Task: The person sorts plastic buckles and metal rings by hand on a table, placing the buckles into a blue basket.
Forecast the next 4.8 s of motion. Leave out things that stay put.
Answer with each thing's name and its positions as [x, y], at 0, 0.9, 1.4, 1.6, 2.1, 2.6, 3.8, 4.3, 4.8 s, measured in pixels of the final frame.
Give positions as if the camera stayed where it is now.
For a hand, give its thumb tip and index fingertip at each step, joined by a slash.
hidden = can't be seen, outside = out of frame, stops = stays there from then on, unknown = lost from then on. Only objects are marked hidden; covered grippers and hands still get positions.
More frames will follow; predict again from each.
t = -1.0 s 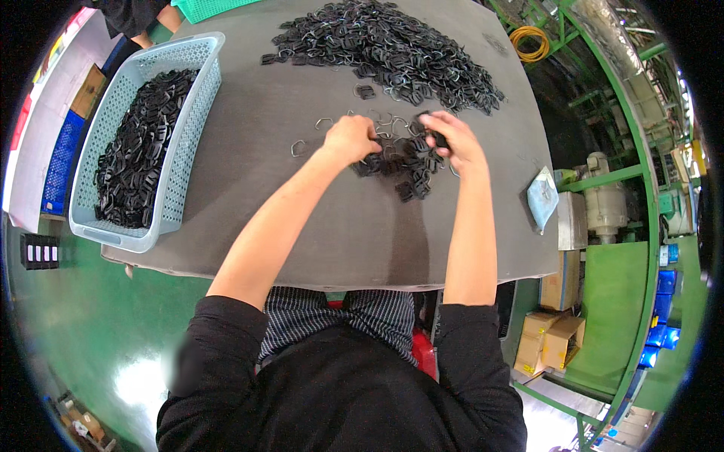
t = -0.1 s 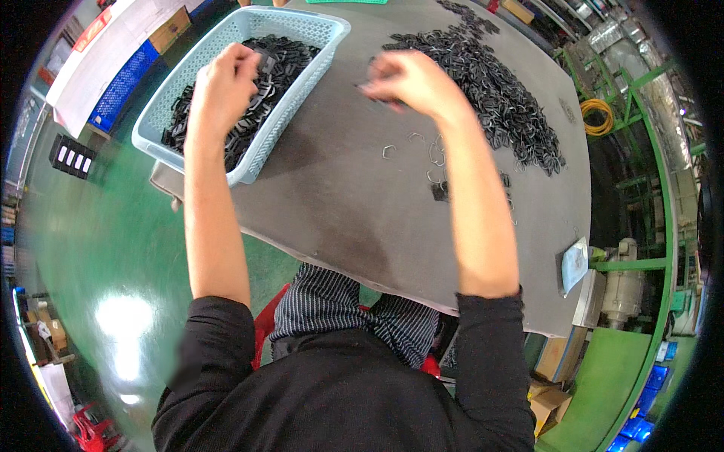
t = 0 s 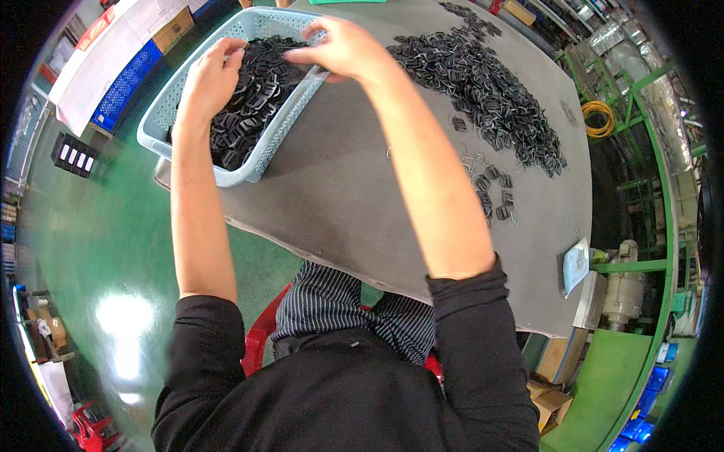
handful of black plastic buckles: hidden [488, 166] [451, 125] [458, 123] [457, 126] [459, 158] [439, 163] [410, 151] [375, 144]
handful of black plastic buckles: hidden [532, 214] [512, 201] [504, 201] [521, 201] [520, 221] [459, 195] [500, 206] [493, 200]
left hand: [240, 52]/[239, 43] [487, 161]/[484, 154] [455, 128]/[446, 115] [463, 132]/[460, 120] [466, 120]/[464, 122] [487, 153]/[476, 157] [442, 162]/[436, 159] [419, 145]/[410, 145] [391, 136]/[380, 137]
right hand: [299, 65]/[319, 38] [522, 199]/[523, 202] [502, 201]/[510, 202] [495, 204]/[504, 203] [518, 197]/[517, 199] [512, 214]/[512, 217] [458, 199]/[470, 198] [497, 194]/[498, 191] [482, 181]/[481, 185]

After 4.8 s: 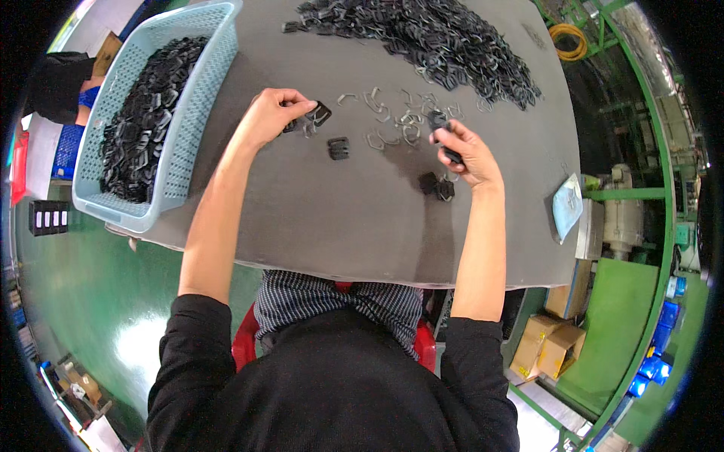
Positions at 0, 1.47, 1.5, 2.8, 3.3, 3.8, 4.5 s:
handful of black plastic buckles: [296, 118] [301, 127] [295, 129] [353, 160] [416, 174] [395, 169] hidden
handful of black plastic buckles: [451, 150] hidden hidden [454, 159] [455, 178] [473, 161] hidden
left hand: [311, 104]/[301, 107] [314, 104]/[320, 111] [308, 102]/[314, 109] [373, 160]/[371, 154] [420, 186]/[412, 164] [405, 144]/[415, 149] [167, 74]/[158, 61]
right hand: [432, 131]/[434, 134] [424, 111]/[444, 112] [429, 114]/[451, 115] [451, 164]/[463, 164] [443, 186]/[452, 180] [448, 161]/[459, 156] [400, 91]/[420, 68]

